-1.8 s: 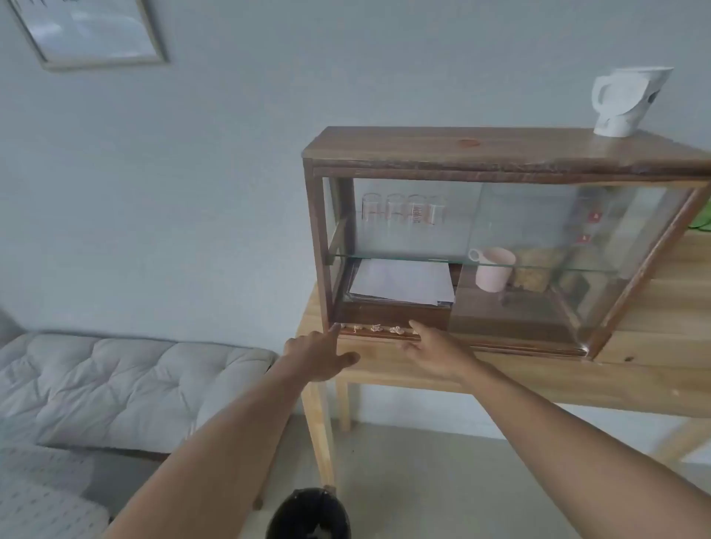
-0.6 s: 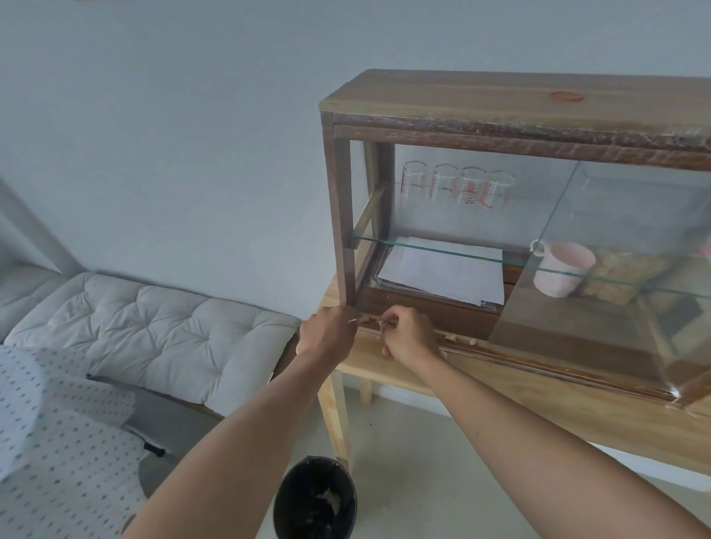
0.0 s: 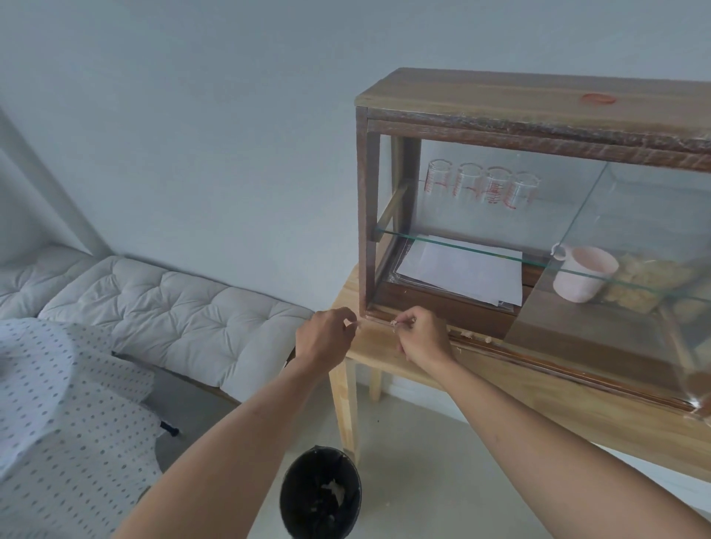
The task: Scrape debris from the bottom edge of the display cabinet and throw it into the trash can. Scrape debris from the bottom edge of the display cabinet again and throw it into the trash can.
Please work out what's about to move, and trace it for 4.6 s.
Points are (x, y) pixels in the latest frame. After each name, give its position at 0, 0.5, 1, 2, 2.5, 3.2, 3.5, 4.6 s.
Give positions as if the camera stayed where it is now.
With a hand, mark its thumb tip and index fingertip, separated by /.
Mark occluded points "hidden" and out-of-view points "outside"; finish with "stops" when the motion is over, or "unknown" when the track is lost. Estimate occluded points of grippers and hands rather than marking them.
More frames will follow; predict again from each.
small beige debris scrap: (355, 323) (304, 363) (279, 435) hidden hidden hidden hidden hidden
small beige debris scrap: (394, 325) (340, 366) (312, 428) hidden hidden hidden hidden hidden
small beige debris scrap: (418, 319) (418, 319) (418, 319) (418, 319) (418, 319) (418, 319) (418, 319) (350, 334)
small beige debris scrap: (441, 327) (441, 327) (441, 327) (441, 327) (441, 327) (441, 327) (441, 327) (404, 334)
left hand: (356, 318)/(354, 318) (299, 359)/(305, 359) (271, 434)/(278, 433) (278, 452)/(271, 441) (287, 380)/(280, 363) (391, 331)/(385, 309) (421, 324)/(421, 304) (356, 330)/(356, 333)
right hand: (404, 326)/(397, 327) (343, 365)/(341, 368) (318, 430)/(315, 433) (326, 443)/(331, 435) (330, 391)/(339, 380) (427, 334)/(432, 328) (439, 328)/(446, 315) (406, 335)/(407, 341)

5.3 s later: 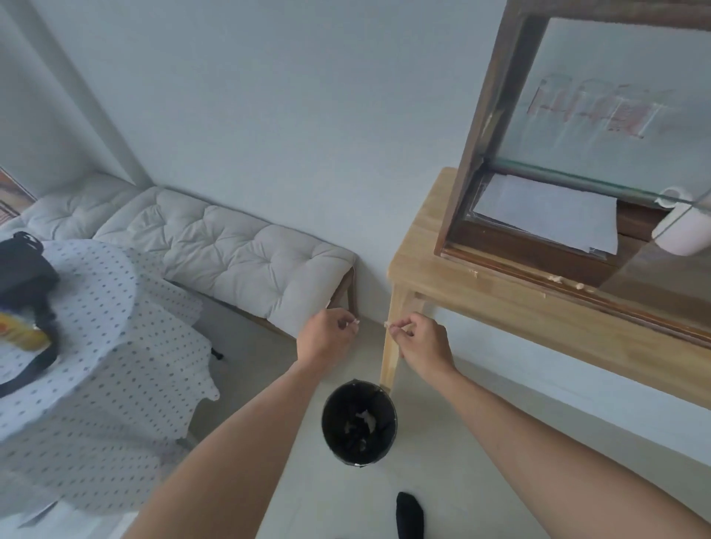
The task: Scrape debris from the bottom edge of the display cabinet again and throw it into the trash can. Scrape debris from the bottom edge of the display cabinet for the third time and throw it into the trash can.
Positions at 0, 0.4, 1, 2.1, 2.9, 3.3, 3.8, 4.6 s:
small beige debris scrap: (353, 325) (340, 359) hidden hidden hidden hidden hidden hidden
small beige debris scrap: (391, 325) (373, 359) hidden hidden hidden hidden hidden hidden
small beige debris scrap: (554, 278) (554, 278) (554, 278) (554, 278) (554, 278) (542, 276) (441, 276) (334, 369)
small beige debris scrap: (580, 286) (580, 286) (580, 286) (580, 286) (580, 286) (577, 290) (501, 289) (381, 370)
left hand: (356, 320)/(356, 320) (341, 357)/(342, 358) (340, 360)/(336, 353) (443, 275)/(437, 259) (559, 284)/(559, 267) (548, 276)/(550, 274) (451, 274)/(453, 271) (339, 365)/(344, 362)
right hand: (390, 324)/(394, 334) (373, 358)/(380, 367) (383, 363)/(383, 362) (503, 294)/(501, 290) (578, 288)/(580, 275) (577, 292)/(574, 289) (494, 289)/(490, 289) (371, 369)/(372, 373)

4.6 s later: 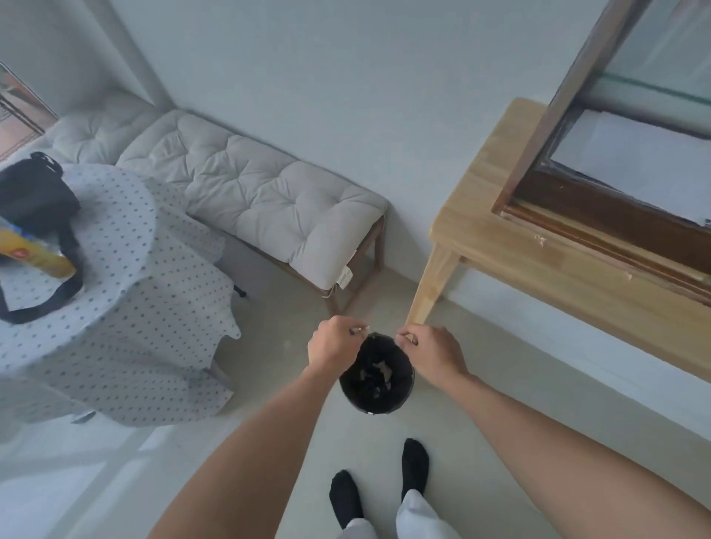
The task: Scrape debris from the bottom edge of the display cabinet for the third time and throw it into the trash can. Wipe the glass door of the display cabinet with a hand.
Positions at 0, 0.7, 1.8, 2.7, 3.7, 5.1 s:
left hand: (363, 327)/(369, 324) (361, 331)/(361, 316) (501, 279)/(494, 248) (545, 222)/(550, 115) (538, 225)/(565, 104) (674, 217)/(692, 74)
right hand: (398, 335)/(398, 338) (416, 333)/(423, 321) (667, 350)/(647, 335) outside outside outside

